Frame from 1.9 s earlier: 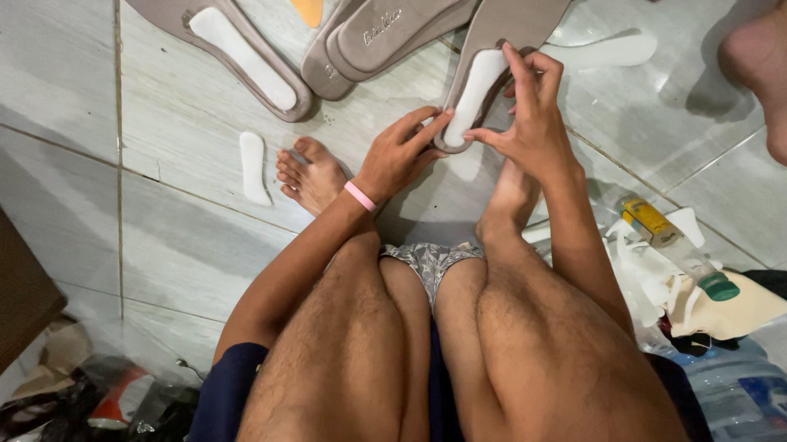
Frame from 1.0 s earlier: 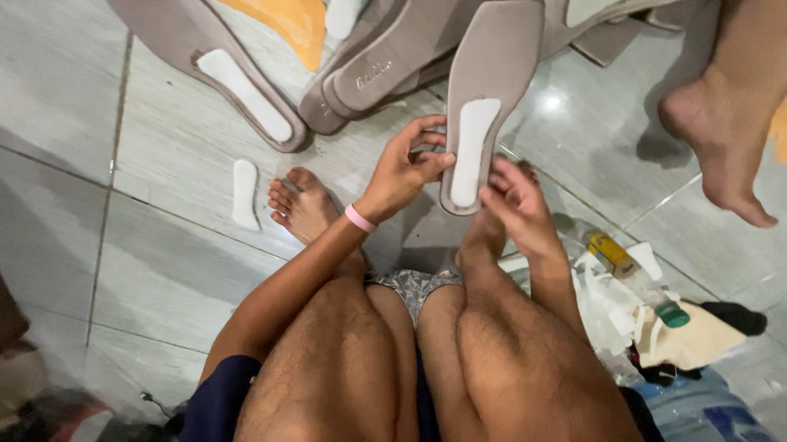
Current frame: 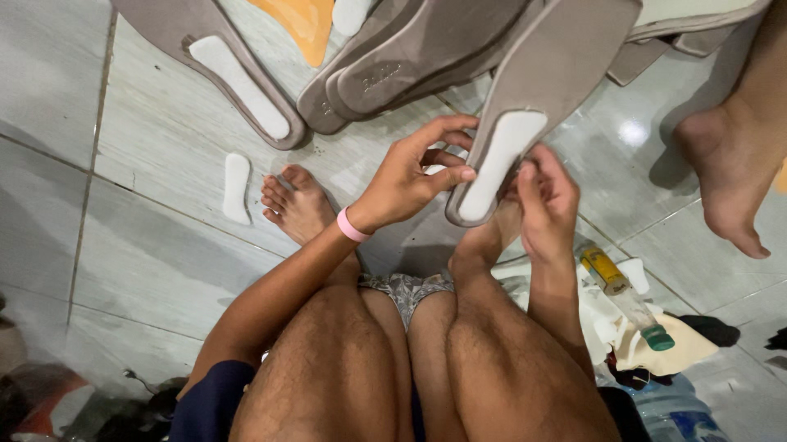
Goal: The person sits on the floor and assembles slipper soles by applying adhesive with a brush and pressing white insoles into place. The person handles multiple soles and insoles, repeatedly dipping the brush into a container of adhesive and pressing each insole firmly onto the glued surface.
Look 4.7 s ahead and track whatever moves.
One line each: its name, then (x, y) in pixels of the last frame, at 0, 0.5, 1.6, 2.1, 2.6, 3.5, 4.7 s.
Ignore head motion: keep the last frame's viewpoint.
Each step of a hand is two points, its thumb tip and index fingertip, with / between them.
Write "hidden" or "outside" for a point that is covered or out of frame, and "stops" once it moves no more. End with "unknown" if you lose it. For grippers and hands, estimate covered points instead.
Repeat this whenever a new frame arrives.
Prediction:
taupe slipper sole with white pad attached: (531, 98) (538, 103) (530, 95) (519, 82) (518, 90) (503, 95) (492, 101)
left hand: (472, 177)/(479, 121) (490, 179)/(491, 100) (497, 159)/(485, 88) (494, 130)/(480, 76) (498, 129)/(485, 86) (496, 159)/(485, 99) (488, 120)/(485, 93)
right hand: (524, 167)/(518, 141) (524, 167)/(523, 140) (521, 157)/(513, 128) (478, 195)/(491, 145) (475, 199)/(488, 150) (467, 198)/(490, 143) (461, 204)/(481, 149)

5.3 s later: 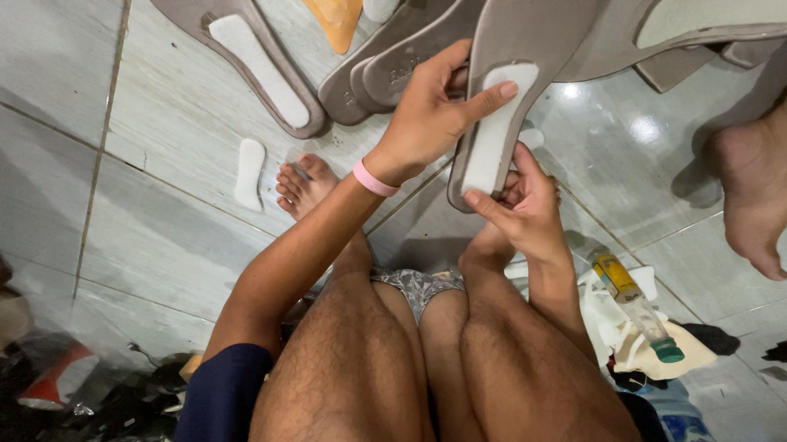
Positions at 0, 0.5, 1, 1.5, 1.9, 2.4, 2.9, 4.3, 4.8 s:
taupe slipper sole with white pad attached: (516, 71) (520, 71) (521, 74) (518, 75) (518, 78) (488, 103) (151, 113) (142, 85) (142, 85)
left hand: (511, 91)/(508, 62) (512, 94)/(512, 58) (516, 96)/(515, 57) (511, 107)/(507, 66) (513, 108)/(505, 65) (482, 129)/(480, 99) (138, 124)/(90, 128) outside outside
right hand: (472, 195)/(489, 141) (479, 184)/(492, 140) (481, 189)/(495, 138) (474, 185)/(481, 150) (474, 186)/(481, 149) (463, 189)/(463, 161) (516, 150)/(537, 121) outside outside

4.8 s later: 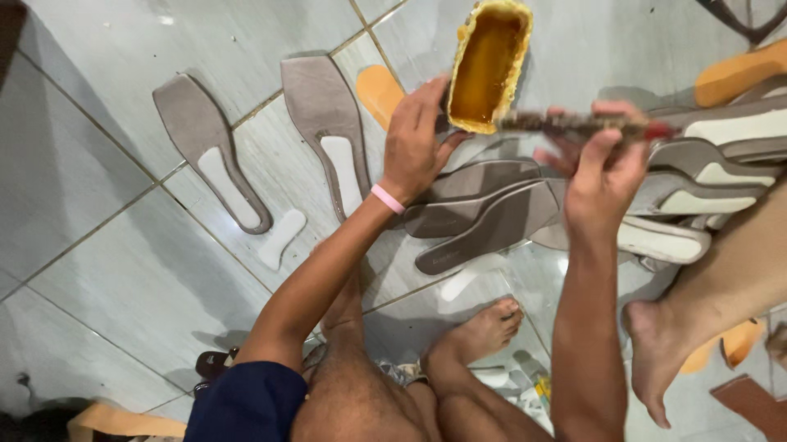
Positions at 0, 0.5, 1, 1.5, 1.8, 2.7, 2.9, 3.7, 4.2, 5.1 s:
taupe slipper sole with white logo: (510, 219) (510, 219) (504, 228) (510, 228) (486, 201) (497, 190) (497, 189) (490, 193) stops
glue brush with red-tipped handle: (584, 125) (491, 83) (550, 99) (635, 153) (691, 189) (518, 229) (516, 226) (495, 281) (499, 272) (506, 223)
left hand: (465, 134)/(439, 76) (440, 226)/(445, 194) (463, 269)/(466, 228) (457, 263)/(474, 228) (461, 269)/(449, 212) (455, 208)/(475, 198) (457, 209)/(477, 201) (450, 209)/(476, 210) stops
right hand: (604, 129)/(594, 108) (480, 86)/(489, 66) (545, 104)/(552, 93) (742, 166)/(777, 114) (718, 232)/(750, 200) (514, 225)/(521, 220) (512, 222)/(518, 217) (484, 277)/(492, 270) (484, 267)/(494, 259) (504, 220)/(508, 214)

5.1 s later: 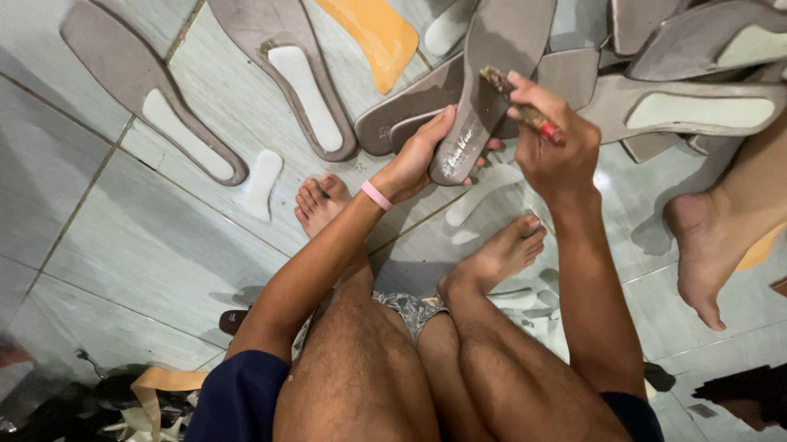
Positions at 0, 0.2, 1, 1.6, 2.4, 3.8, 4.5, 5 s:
glue brush with red-tipped handle: (521, 106) (502, 150) (526, 103) (485, 194) (488, 164) (495, 194) (522, 154) (505, 118)
right hand: (520, 104)/(522, 91) (501, 148)/(501, 137) (524, 97)/(527, 87) (488, 192)/(488, 182) (489, 160)/(490, 151) (482, 190)/(491, 179) (514, 146)/(526, 138) (509, 120)/(501, 110)

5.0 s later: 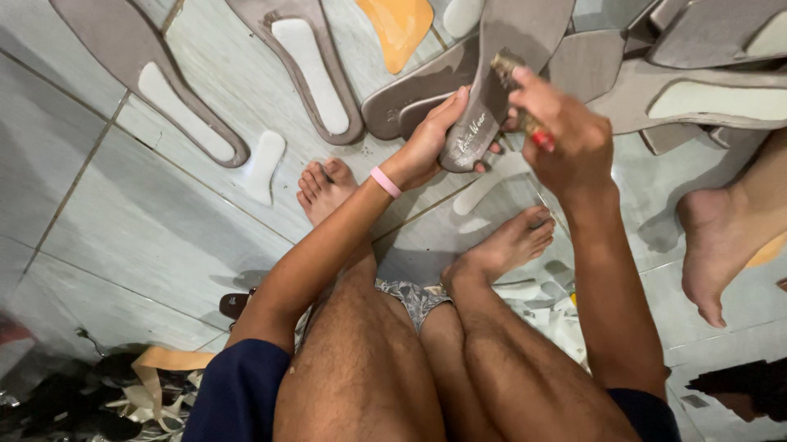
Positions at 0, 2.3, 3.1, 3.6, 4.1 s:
taupe slipper sole with white logo: (508, 61) (517, 92) stops
white foam insole pad: (486, 184) (486, 184) (492, 193) (502, 198) (581, 175)
left hand: (464, 85)/(500, 93) (406, 175)/(404, 150) (464, 195)/(470, 176) (484, 200)/(481, 191) (497, 203)/(461, 136)
right hand: (526, 105)/(520, 94) outside (554, 205)/(556, 170) (499, 192)/(508, 176) (601, 175)/(613, 165)

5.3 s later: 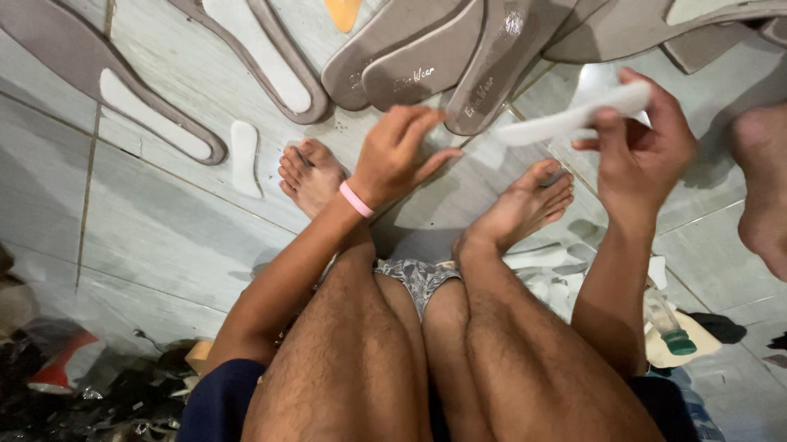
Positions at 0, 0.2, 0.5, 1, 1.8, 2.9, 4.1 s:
white foam insole pad: (575, 117) (538, 94) (517, 79) (524, 77) (514, 76) stops
left hand: (456, 150)/(441, 112) (460, 162)/(441, 114) (462, 148)/(448, 95) (473, 153)/(472, 104) (475, 144)/(472, 102) stops
right hand: (605, 105)/(625, 79) (563, 76)/(588, 39) (546, 49)/(563, 15) (553, 35)/(568, 11) (536, 39)/(552, 14) (524, 40)/(549, 32) (516, 77)/(563, 42)

